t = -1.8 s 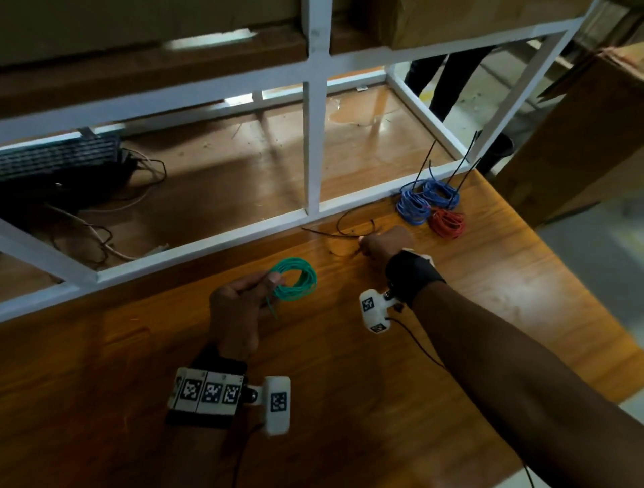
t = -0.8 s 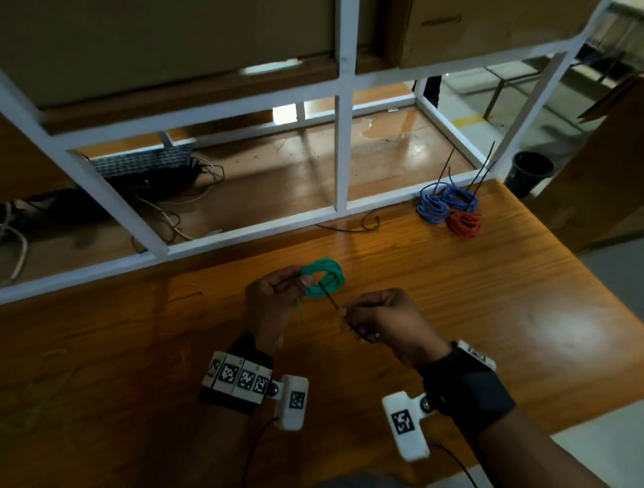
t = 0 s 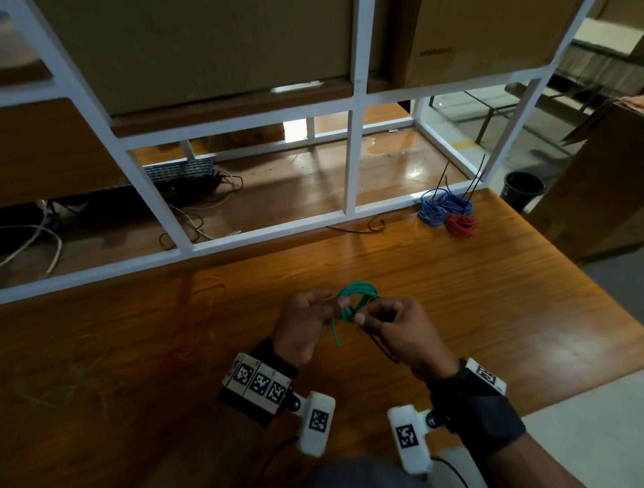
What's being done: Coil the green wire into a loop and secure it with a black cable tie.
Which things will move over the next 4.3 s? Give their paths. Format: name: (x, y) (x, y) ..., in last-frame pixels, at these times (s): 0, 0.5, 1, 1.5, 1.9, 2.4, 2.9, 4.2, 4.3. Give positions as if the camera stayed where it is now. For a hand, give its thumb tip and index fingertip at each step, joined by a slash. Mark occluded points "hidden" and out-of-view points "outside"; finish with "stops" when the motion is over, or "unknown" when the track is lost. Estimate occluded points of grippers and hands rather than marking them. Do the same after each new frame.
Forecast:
coiled green wire: (357, 299) (364, 300) (358, 293) (326, 287) (324, 286) (323, 286) (328, 288) (331, 303) (330, 303)
black cable tie: (370, 331) (374, 318) (365, 307) (343, 300) (331, 296) (325, 272) (333, 280) (342, 304) (341, 306)
left hand: (349, 299)/(336, 289) (356, 302)/(352, 292) (354, 298)/(349, 288) (317, 292)/(310, 282) (315, 291)/(305, 279) (325, 289)/(324, 270) (327, 294)/(324, 274) (325, 310)/(326, 294) (323, 312)/(325, 295)
right hand: (357, 314)/(361, 324) (365, 304)/(368, 312) (366, 298)/(364, 303) (382, 309)/(380, 300) (365, 297)/(367, 293) (334, 277)/(328, 267) (341, 274)/(337, 263) (351, 293)/(343, 285) (351, 292)/(342, 285)

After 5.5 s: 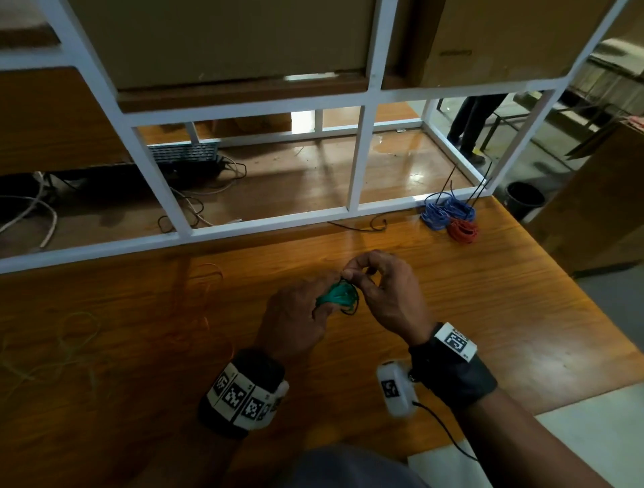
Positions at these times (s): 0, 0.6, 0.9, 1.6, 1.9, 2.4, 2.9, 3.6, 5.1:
coiled green wire: (339, 296) (351, 307) (347, 308) (354, 298) (356, 300) (368, 309) (384, 292) (504, 232) hidden
black cable tie: (353, 294) (350, 282) (348, 284) (361, 281) (363, 276) (373, 285) (390, 269) (515, 199) hidden
left hand: (336, 305)/(340, 271) (349, 308)/(350, 279) (342, 308)/(349, 285) (343, 294)/(349, 280) (345, 284)/(349, 279) (360, 289)/(358, 296) (375, 274)/(371, 281) (443, 259)/(433, 281) (252, 344)/(251, 344)
right hand: (347, 272)/(349, 274) (358, 249)/(361, 257) (363, 250)/(362, 257) (380, 249)/(381, 252) (385, 246)/(383, 251) (391, 249)/(389, 254) (423, 231)/(416, 235) (508, 232)/(505, 236) (301, 324)/(299, 324)

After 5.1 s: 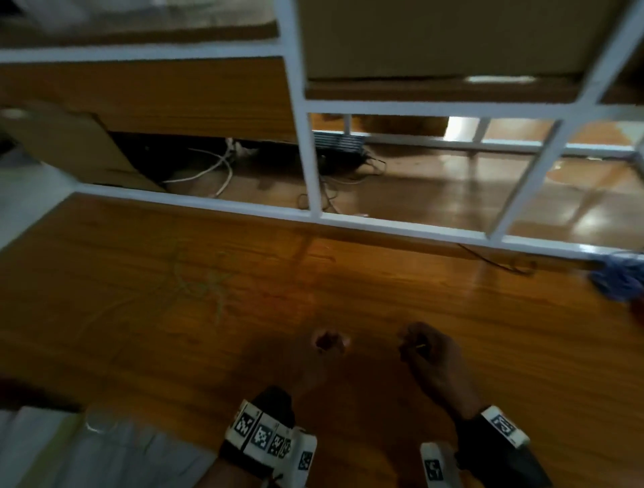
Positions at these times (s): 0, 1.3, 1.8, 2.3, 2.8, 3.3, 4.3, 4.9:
long loose green wire: (196, 287) (196, 287) (203, 303) (286, 280) (265, 275) (247, 280) (298, 287) (285, 226)
loose orange-red wire: (297, 287) (349, 276) (317, 252) stops
left hand: (350, 339)/(348, 339) (217, 252)/(221, 248) (199, 329)/(202, 304) (209, 301)/(214, 279) (202, 236)/(203, 235) (179, 221)/(180, 219) (140, 237)/(121, 231) (216, 271)/(218, 274)
right hand: (401, 341)/(399, 340) (356, 242)/(360, 243) (221, 348)/(240, 326) (227, 236)/(233, 240) (207, 231)/(236, 237) (182, 309)/(175, 320) (212, 254)/(216, 249) (227, 191)/(233, 185)

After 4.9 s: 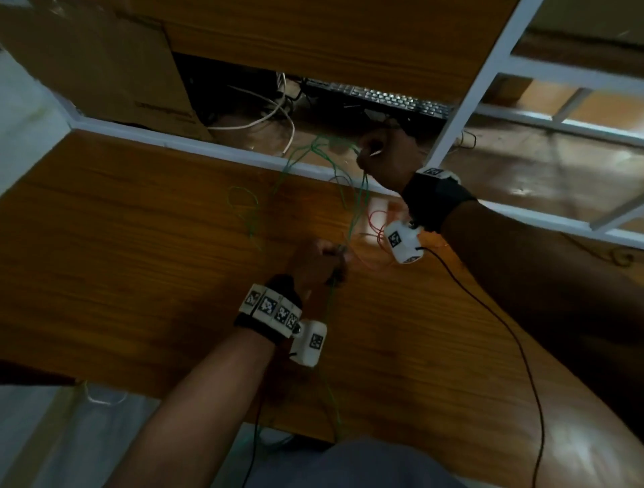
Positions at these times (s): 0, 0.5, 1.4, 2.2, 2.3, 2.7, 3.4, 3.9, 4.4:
long loose green wire: (337, 191) (288, 204) (332, 234) (407, 262) (404, 263) (445, 261) (436, 257) (427, 262) (443, 240)
left hand: (350, 256)/(349, 260) (294, 187)/(300, 186) (384, 234)/(384, 212) (479, 276)/(475, 290) (474, 275)/(465, 283) (376, 249)/(375, 257) (348, 246)/(349, 248) (420, 257)/(408, 258) (356, 250)/(346, 261)
right hand: (360, 157)/(362, 150) (311, 307)/(300, 311) (398, 244)/(403, 258) (479, 299)/(475, 276) (481, 297)/(468, 289) (577, 292)/(567, 280) (545, 273)/(530, 269) (421, 270)/(409, 264) (529, 225)/(519, 216)

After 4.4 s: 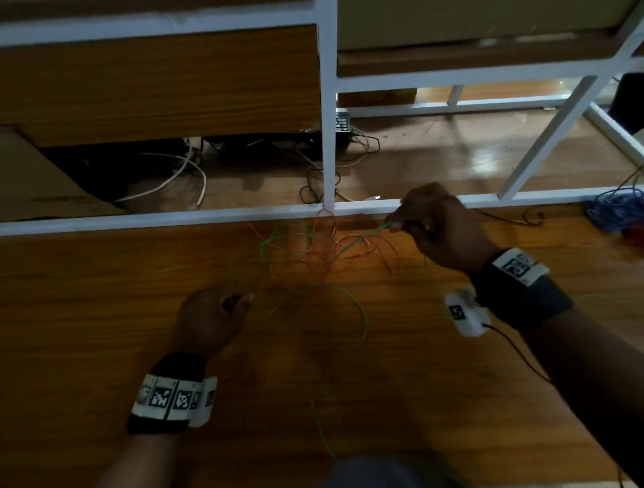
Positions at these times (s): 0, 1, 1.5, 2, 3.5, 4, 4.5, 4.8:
long loose green wire: (317, 267) (316, 284) (305, 289) (323, 296) (319, 283) (379, 292) (363, 279) (352, 313)
left hand: (253, 293)/(249, 307) (283, 289)/(286, 288) (261, 295)/(271, 290) (309, 295)/(314, 285) (203, 279)/(205, 277) (286, 286)/(283, 253) (262, 300)/(269, 311) (275, 287)/(278, 299)
right hand: (404, 226)/(390, 221) (403, 271)/(389, 252) (367, 282)/(344, 277) (331, 304)/(323, 264) (416, 297)/(402, 289) (381, 295)/(372, 294) (435, 270)/(420, 268) (362, 303)/(355, 265)

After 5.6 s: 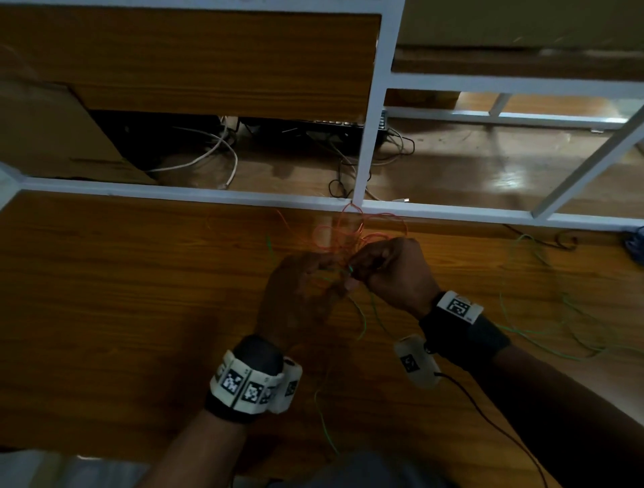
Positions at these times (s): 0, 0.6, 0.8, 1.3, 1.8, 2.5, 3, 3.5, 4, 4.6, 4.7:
long loose green wire: (382, 312) (367, 267) (355, 285) (346, 274) (332, 287) (350, 276) (387, 250) (438, 258) (426, 276) (485, 312) (474, 317)
left hand: (349, 279)/(341, 263) (324, 277)/(320, 295) (299, 280)/(296, 299) (302, 286)/(306, 285) (284, 275)/(280, 285) (278, 287)/(285, 299) (248, 306)/(258, 314) (313, 300)/(322, 308) (342, 335)/(346, 332) (346, 324)/(342, 315) (318, 329)/(318, 322)
right hand: (356, 275)/(349, 269) (396, 266)/(395, 265) (392, 286)/(386, 280) (389, 278)/(374, 277) (380, 290)/(376, 237) (371, 284)/(366, 232) (424, 228)/(416, 232) (369, 288)/(354, 287) (447, 246)/(450, 213) (420, 362)/(402, 384) (419, 359)/(408, 393)

